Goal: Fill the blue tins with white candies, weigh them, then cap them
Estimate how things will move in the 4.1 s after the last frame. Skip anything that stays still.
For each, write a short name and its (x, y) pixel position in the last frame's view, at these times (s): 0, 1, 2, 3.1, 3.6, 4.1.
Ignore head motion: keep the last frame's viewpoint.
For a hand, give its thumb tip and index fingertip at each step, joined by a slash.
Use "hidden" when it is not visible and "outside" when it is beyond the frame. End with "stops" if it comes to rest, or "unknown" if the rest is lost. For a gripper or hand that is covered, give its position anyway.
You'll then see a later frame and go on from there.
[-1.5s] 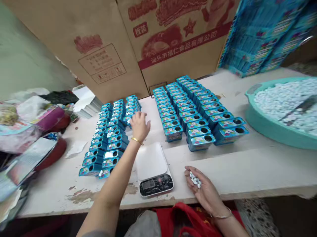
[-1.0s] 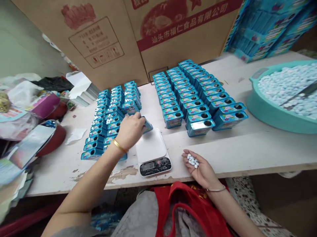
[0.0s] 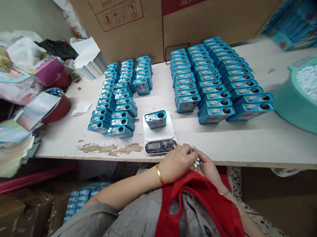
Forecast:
blue candy tin: (156, 120) (156, 120) (156, 120) (156, 120) (157, 118) (187, 105)
handful of white candies: (197, 162) (181, 141) (199, 146) (197, 145) stops
left hand: (192, 160)/(193, 156) (180, 141)/(182, 139) (147, 125)/(148, 115) (160, 123)/(156, 103) (160, 122)/(159, 107) (190, 108)/(193, 97)
right hand: (190, 149)/(186, 147) (176, 129)/(174, 125) (198, 136)/(195, 137) (196, 137)/(192, 135) (197, 136)/(192, 136) (198, 135)/(192, 134)

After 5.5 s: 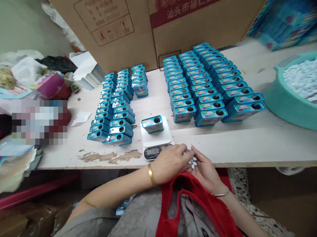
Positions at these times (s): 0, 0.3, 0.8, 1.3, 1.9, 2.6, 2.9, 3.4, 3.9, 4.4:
blue candy tin: (153, 124) (153, 124) (153, 124) (153, 124) (153, 124) (153, 124) (153, 124) (152, 124) (185, 117) (183, 120)
handful of white candies: (193, 162) (194, 168) (187, 159) (173, 135) (184, 145) (188, 160) (189, 159) (183, 152) (192, 152) (192, 151)
left hand: (190, 163)/(191, 155) (190, 165)/(191, 162) (182, 155)/(184, 152) (160, 126)/(163, 124) (178, 146)/(183, 137) (183, 156)/(184, 153) (186, 157)/(187, 155) (155, 130)/(156, 120) (188, 124)/(190, 113) (140, 86)/(139, 82)
right hand: (189, 148)/(184, 147) (187, 152)/(182, 151) (182, 145)/(175, 142) (172, 128)/(169, 123) (185, 132)/(175, 127) (182, 147)/(180, 144) (183, 147)/(181, 144) (181, 144)/(178, 141) (189, 143)/(187, 141) (187, 144)/(186, 141)

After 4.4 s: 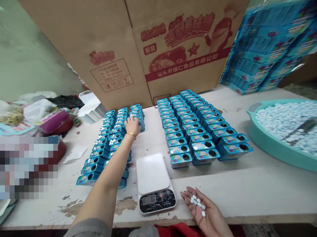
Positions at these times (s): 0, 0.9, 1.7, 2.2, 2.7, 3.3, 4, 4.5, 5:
blue candy tin: (138, 125) (149, 168) (149, 168) (150, 170) (153, 176) (153, 174) (150, 171) stops
handful of white candies: (198, 203) (197, 218) (185, 236) (166, 194) (170, 187) (172, 188) (187, 208) (194, 214) (179, 199)
left hand: (141, 125)/(140, 121) (172, 191)/(170, 179) (183, 231)/(182, 225) (153, 175)/(149, 162) (152, 185)/(161, 185) (152, 180)/(149, 170) (185, 219)/(188, 206) (191, 218)/(190, 215) (157, 182)/(138, 164)
right hand: (191, 191)/(189, 187) (192, 201)/(183, 198) (176, 212)/(175, 208) (166, 180)/(160, 182) (164, 176)/(163, 176) (167, 177)/(165, 179) (182, 195)/(174, 189) (187, 201)/(182, 196) (177, 189)/(171, 184)

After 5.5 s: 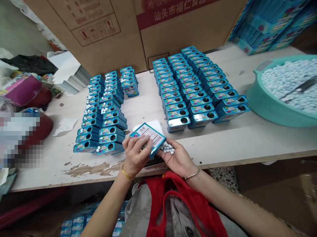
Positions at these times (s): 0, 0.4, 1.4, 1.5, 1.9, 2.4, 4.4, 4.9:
blue candy tin: (148, 139) (147, 137) (147, 73) stops
blue candy tin: (130, 89) (130, 89) (130, 89) (130, 89) (130, 89) (130, 89) (129, 88) (149, 131)
handful of white candies: (168, 148) (171, 148) (181, 155) (181, 154) (180, 155) (173, 157) (187, 151) (189, 160)
left hand: (148, 147)/(155, 143) (148, 142)/(144, 134) (122, 136)/(125, 129) (122, 136)/(125, 129) (137, 137)/(134, 125) (170, 154)/(171, 150) (131, 88)/(131, 89) (151, 132)/(149, 130)
right hand: (165, 138)/(161, 135) (169, 140)/(165, 137) (180, 148)/(174, 143) (179, 148)/(174, 143) (180, 148)/(173, 144) (169, 147)/(166, 145) (183, 143)/(178, 142) (185, 151)/(178, 148)

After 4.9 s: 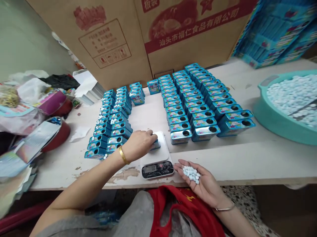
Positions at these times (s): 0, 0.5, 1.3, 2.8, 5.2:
blue candy tin: (153, 142) (150, 145) (150, 145) (149, 146) (154, 91)
handful of white candies: (191, 174) (194, 190) (184, 178) (171, 162) (181, 157)
left hand: (154, 144)/(152, 141) (190, 187)/(191, 182) (167, 166)/(168, 158) (151, 153)/(154, 150) (137, 97)/(138, 97)
right hand: (187, 165)/(181, 161) (185, 171)/(179, 169) (182, 169)/(177, 164) (166, 153)/(165, 147) (178, 147)/(173, 149)

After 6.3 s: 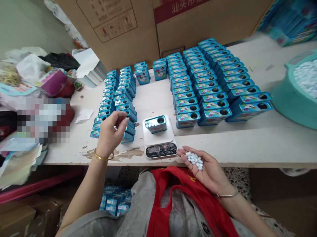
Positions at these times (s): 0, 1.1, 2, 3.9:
blue candy tin: (156, 124) (156, 123) (152, 122) (156, 71)
handful of white candies: (195, 160) (164, 144) (191, 150) hidden
left hand: (129, 120)/(127, 117) (151, 127)/(153, 127) (128, 116)/(128, 116) (151, 69)/(152, 67)
right hand: (192, 152)/(185, 147) (161, 136)/(155, 136) (188, 142)/(182, 138) unknown

